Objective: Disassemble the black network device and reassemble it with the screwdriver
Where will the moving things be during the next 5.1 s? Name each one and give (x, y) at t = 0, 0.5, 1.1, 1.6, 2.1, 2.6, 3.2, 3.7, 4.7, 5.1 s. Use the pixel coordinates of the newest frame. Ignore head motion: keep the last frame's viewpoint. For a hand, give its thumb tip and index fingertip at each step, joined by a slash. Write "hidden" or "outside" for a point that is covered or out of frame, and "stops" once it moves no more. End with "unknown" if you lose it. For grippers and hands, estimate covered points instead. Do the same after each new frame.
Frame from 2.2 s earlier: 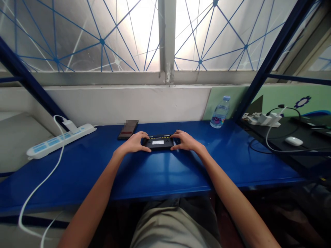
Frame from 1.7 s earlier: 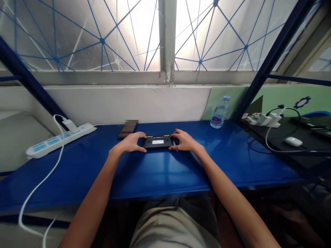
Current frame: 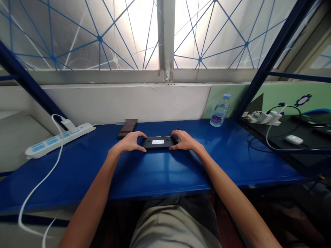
left hand: (147, 151)/(147, 138) (146, 151)/(146, 139) (146, 151)/(146, 139) (146, 150)/(146, 138) (146, 150)/(146, 138) (146, 150)/(146, 138) (146, 150)/(146, 138) (146, 150)/(146, 139) (147, 149)/(147, 138) (157, 152)/(157, 137)

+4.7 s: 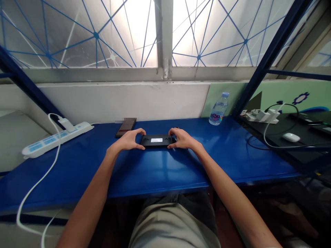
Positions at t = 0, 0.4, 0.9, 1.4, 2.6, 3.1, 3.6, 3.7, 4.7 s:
black and yellow screwdriver: hidden hidden (178, 130) (189, 122) (186, 122) (180, 122) (176, 124) stops
small black screw: hidden hidden hidden (177, 139) (175, 136) (167, 136) (165, 139) stops
left hand: (146, 148)/(146, 136) (155, 151)/(156, 136) (166, 152)/(163, 137) (167, 152)/(164, 138) (165, 151)/(163, 137) (166, 141)/(167, 138) (165, 140)/(165, 142) stops
right hand: (169, 147)/(169, 137) (164, 149)/(164, 136) (174, 131)/(181, 130) (189, 115)/(190, 117) (187, 115)/(187, 116) (183, 114)/(184, 118) (179, 116)/(181, 119) stops

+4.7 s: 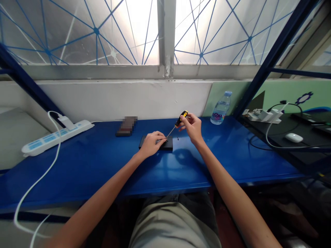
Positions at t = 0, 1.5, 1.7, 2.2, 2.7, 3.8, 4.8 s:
black device cover with white label: (158, 143) (159, 143) (157, 140) (157, 136) stops
black and yellow screwdriver: (178, 123) (183, 121) (187, 120) (186, 118) (186, 118) stops
small black screw: (167, 138) (169, 135) (171, 130) (169, 126) (168, 127) stops
left hand: (166, 139)/(167, 141) (170, 151)/(169, 135) (168, 147)/(166, 131) (166, 142)/(163, 126) (166, 143)/(163, 127) (165, 143)/(163, 127) (166, 144)/(165, 129)
right hand: (180, 116)/(182, 117) (187, 114)/(188, 116) (193, 113)/(194, 114) (193, 113)/(196, 113) (192, 113)/(195, 114) (187, 114)/(190, 115) (188, 114)/(194, 114)

